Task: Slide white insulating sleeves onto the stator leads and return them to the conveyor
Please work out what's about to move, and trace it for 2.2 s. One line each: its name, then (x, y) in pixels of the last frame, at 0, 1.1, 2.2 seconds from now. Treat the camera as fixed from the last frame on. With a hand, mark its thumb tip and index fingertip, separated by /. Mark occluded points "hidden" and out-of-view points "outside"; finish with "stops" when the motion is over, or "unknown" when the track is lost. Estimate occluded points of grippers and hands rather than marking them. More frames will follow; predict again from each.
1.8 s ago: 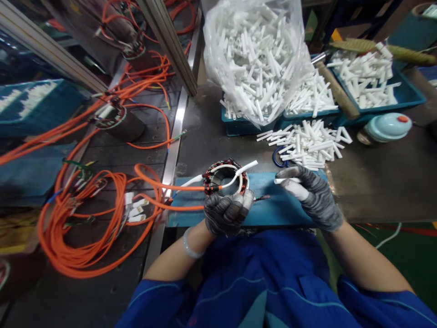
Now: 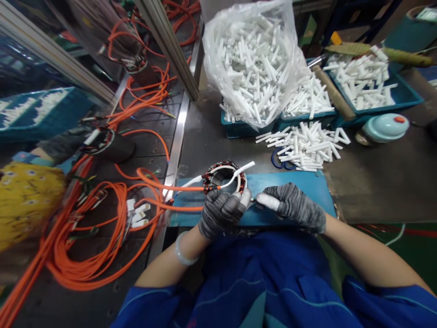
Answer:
white insulating sleeve: (260, 200) (258, 248) (273, 198)
left hand: (243, 198)/(247, 193) (230, 207)/(235, 205) (231, 205)/(236, 205)
right hand: (257, 196)/(261, 210) (255, 241)/(250, 235) (276, 200)/(268, 196)

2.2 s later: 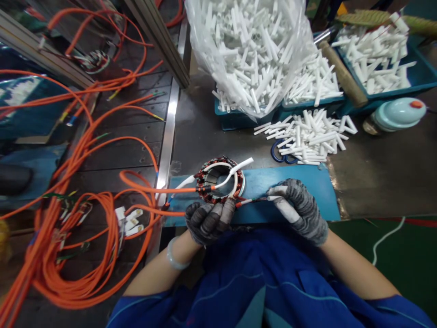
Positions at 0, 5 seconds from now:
copper-wound stator with orange leads: (221, 181) (78, 189)
left hand: (229, 204)/(234, 205) (198, 170)/(191, 162)

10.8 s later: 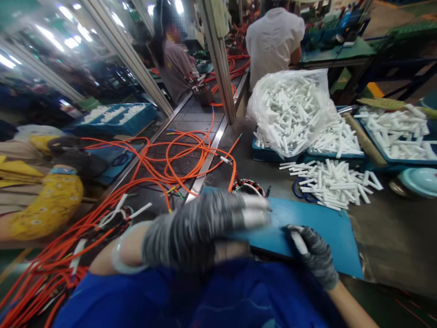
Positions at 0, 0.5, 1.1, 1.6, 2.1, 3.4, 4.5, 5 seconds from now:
copper-wound stator with orange leads: (249, 193) (246, 199) (247, 201) (247, 202) (249, 204) (253, 209) stops
white insulating sleeve: hidden hidden hidden hidden hidden hidden (253, 189) (264, 182)
right hand: (295, 231)/(289, 225) (261, 206)/(253, 192) (251, 213)/(256, 206) (259, 215)/(254, 208) (268, 175)/(267, 172) (241, 200)/(251, 197) (257, 192)/(254, 189) (262, 192)/(264, 187)

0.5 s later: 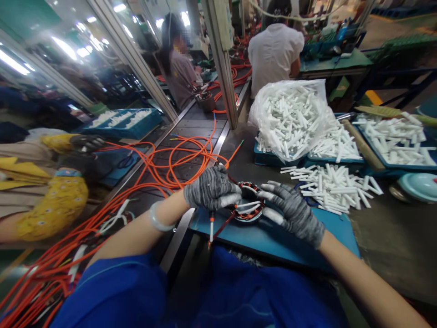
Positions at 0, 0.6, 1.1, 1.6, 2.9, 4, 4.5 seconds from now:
copper-wound stator with orange leads: (247, 201) (248, 204) (248, 205) (251, 207) (255, 211) stops
white insulating sleeve: hidden hidden hidden hidden hidden (254, 192) (265, 185)
right hand: (262, 208)/(255, 194) (252, 215)/(257, 208) (260, 217)/(256, 210) (269, 178)/(268, 175) (243, 202)/(253, 199) (258, 194)/(255, 192) (263, 194)/(265, 190)

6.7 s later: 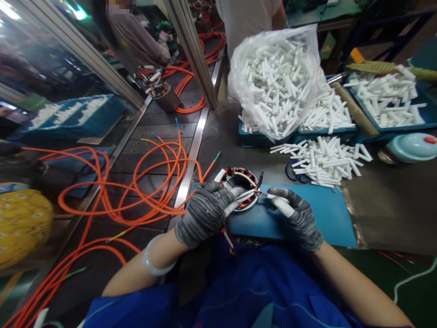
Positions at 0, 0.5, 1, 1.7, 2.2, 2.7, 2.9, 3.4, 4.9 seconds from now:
copper-wound stator with orange leads: (240, 189) (238, 187) (239, 188) (238, 188) (238, 188) (239, 188) (239, 188) (238, 188) (198, 205)
white insulating sleeve: (273, 196) (252, 181) (264, 187) (266, 186) (266, 186) (266, 187) (266, 187) (265, 186) (219, 199)
white insulating sleeve: hidden hidden hidden (295, 203) (281, 205) (281, 206) (275, 208) (257, 214) (214, 241)
left hand: (237, 200)/(243, 191) (236, 191)/(241, 186) (214, 221)/(226, 211) (242, 215)/(234, 209) (242, 214)/(235, 209) (240, 214)/(235, 208) (241, 215)/(235, 209) (244, 218)/(237, 211) (207, 222)/(206, 208)
right hand: (273, 200)/(270, 194) (247, 182)/(244, 184) unknown

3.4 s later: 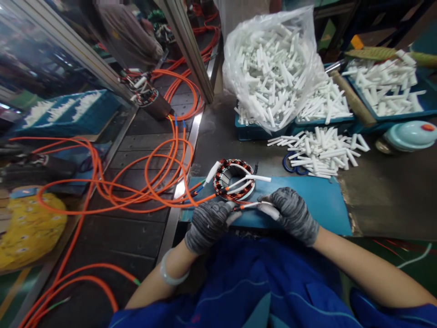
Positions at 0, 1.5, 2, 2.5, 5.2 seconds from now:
copper-wound stator with orange leads: (234, 179) (195, 197) (141, 233) (66, 283) hidden
copper-wound stator with orange leads: (149, 99) (149, 99) (149, 99) (149, 99) (110, 116)
white insulating sleeve: (212, 172) hidden hidden (34, 287) hidden
white insulating sleeve: (261, 178) (215, 191) hidden hidden hidden
white insulating sleeve: (254, 205) (211, 232) hidden hidden hidden
left hand: (241, 209)/(233, 203) (204, 214)/(203, 201) unknown
right hand: (260, 204)/(260, 200) (288, 205)/(282, 203) (287, 209)/(282, 204) (286, 213)/(278, 206) unknown

